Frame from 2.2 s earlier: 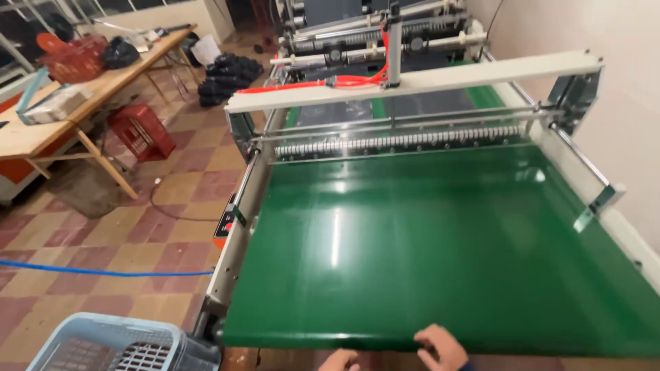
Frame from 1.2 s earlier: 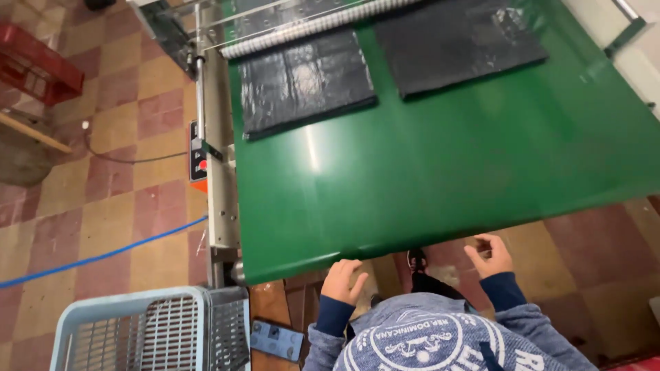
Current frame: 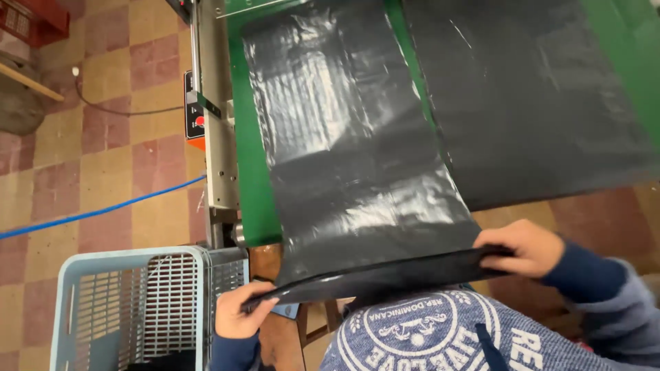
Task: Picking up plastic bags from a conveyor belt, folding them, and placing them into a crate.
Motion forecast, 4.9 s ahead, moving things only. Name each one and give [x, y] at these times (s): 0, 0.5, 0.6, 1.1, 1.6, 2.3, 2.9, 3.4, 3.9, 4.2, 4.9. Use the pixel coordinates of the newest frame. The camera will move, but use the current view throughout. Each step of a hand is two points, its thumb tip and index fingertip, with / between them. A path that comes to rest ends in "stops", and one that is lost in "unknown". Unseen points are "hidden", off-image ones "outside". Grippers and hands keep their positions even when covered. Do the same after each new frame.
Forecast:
black plastic bag stack: [351, 160] [335, 107] [340, 103] [340, 96] [359, 123] [357, 173] [349, 170] [314, 152] stops
black plastic bag stack: [526, 98] [526, 98] [526, 98] [526, 98] [526, 98] [526, 98] [526, 98] [467, 102] [598, 111] [520, 39] [501, 38]
left hand: [275, 298]/[273, 289] [222, 93]/[235, 95] [253, 104]/[247, 109] [287, 80]/[271, 78] [243, 92]/[277, 92] [349, 246]/[342, 241] [311, 182]/[292, 174] [420, 221]/[413, 215] [486, 197]/[488, 187] [384, 31]/[393, 27] [429, 32]/outside
right hand: [482, 263]/[477, 257] outside outside [355, 2]/outside [420, 104]/[404, 105] [359, 237]/[345, 225] [420, 207]/[405, 206] [550, 202]/[560, 193] outside outside outside

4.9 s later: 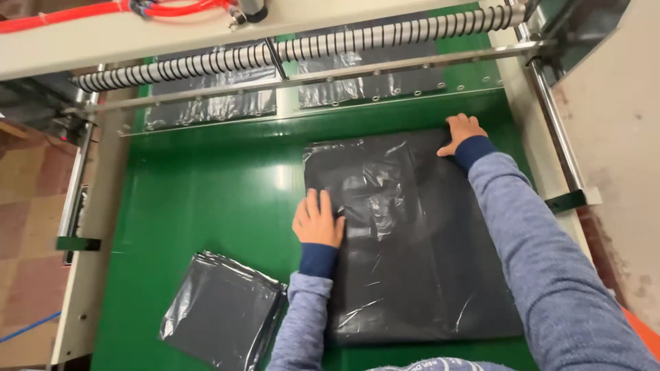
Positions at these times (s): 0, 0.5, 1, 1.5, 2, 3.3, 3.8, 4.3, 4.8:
black plastic bag stack: [224, 312] [224, 312] [224, 312] [224, 312] [224, 312] [273, 335] outside outside outside
black plastic bag stack: [412, 237] [406, 250] [397, 291] [399, 311] [442, 335] [280, 366] outside outside outside
left hand: [341, 221]/[325, 192] [328, 206]/[350, 208] [303, 263]/[301, 250] outside [390, 303]/[405, 339] [239, 334]/[216, 328] outside outside outside
right hand: [439, 155]/[449, 121] [434, 181]/[436, 176] [488, 349]/[468, 336] outside/[479, 366] outside [309, 365]/[314, 344] outside outside outside

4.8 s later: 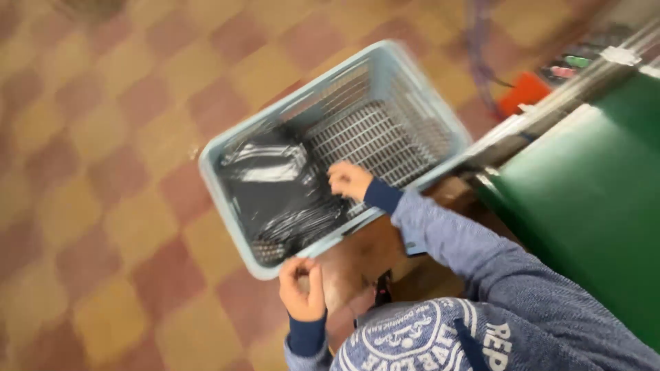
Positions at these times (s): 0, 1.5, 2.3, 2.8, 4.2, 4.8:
left hand: [314, 268]/[304, 260] outside [563, 228]/[564, 224] [581, 255]/[584, 247] [644, 292]/[640, 271] [644, 140]/[609, 131]
right hand: [332, 185]/[328, 176] outside outside outside outside outside

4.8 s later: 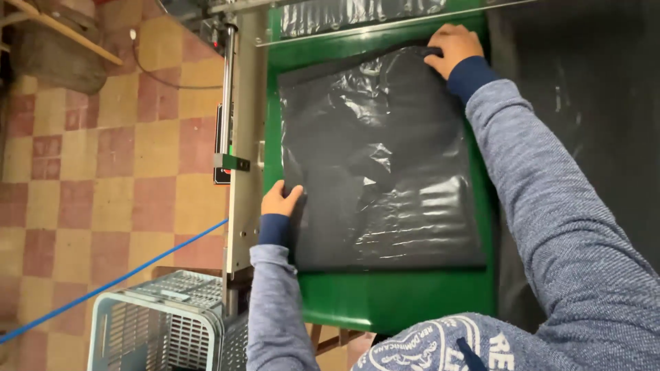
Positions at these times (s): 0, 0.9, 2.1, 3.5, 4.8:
black plastic bag stack: [376, 163] [374, 190] [367, 272] [352, 259] [352, 259]
black plastic bag stack: [593, 134] [593, 134] [593, 134] [542, 212] [537, 181]
left hand: [299, 184]/[288, 186] [299, 160]/[304, 150] [321, 265]/[316, 260] [439, 349]/[490, 339] [508, 165]/[530, 156]
right hand: [426, 55]/[429, 45] [452, 203]/[441, 208] [407, 274]/[407, 266] outside outside

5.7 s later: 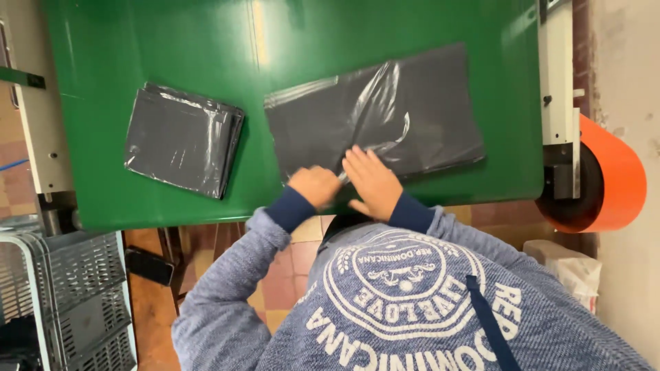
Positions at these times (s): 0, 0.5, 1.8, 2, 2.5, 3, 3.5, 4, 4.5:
black plastic bag stack: [184, 141] [184, 141] [199, 146] [199, 186] [15, 310] outside outside hidden hidden
black plastic bag stack: [376, 118] [400, 131] [231, 144] [229, 179] [46, 301] outside outside hidden hidden
left hand: [335, 188]/[332, 185] [348, 108]/[344, 127] [169, 126]/[152, 123] [175, 157]/[165, 149] outside outside outside [31, 286]/[6, 270] [338, 211]/[322, 177]
right hand: [352, 198]/[345, 163] [441, 157]/[431, 155] [247, 158]/[260, 138] [240, 164]/[234, 122] [104, 256]/[102, 243] outside/[30, 367] [71, 356]/[59, 348] [261, 209]/[259, 213] [319, 179]/[298, 189]

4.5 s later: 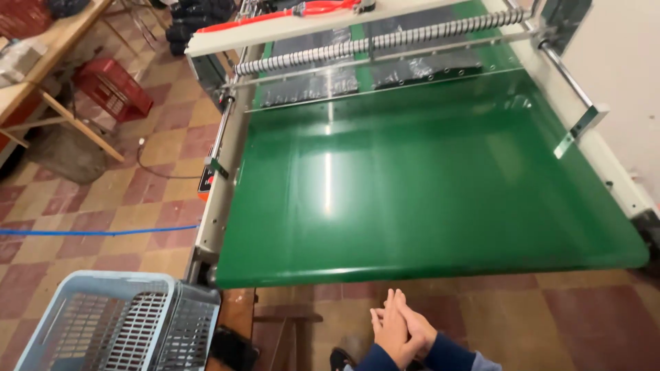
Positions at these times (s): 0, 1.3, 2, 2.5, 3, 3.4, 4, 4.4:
black plastic bag stack: [311, 70] [311, 70] [311, 70] [318, 209] [332, 256] [335, 227] [342, 212] [345, 215]
left hand: [420, 336]/[401, 295] [301, 295]/[298, 283] [308, 307]/[298, 288] [275, 300]/[269, 273] outside/[219, 370] [227, 193]/[234, 191] [272, 198]/[265, 204] [303, 178]/[316, 183]
right hand: [398, 295]/[376, 308] [403, 286]/[418, 262] [372, 296]/[384, 259] [367, 310]/[354, 273] outside [400, 182]/[400, 175] [367, 128]/[368, 124] unknown

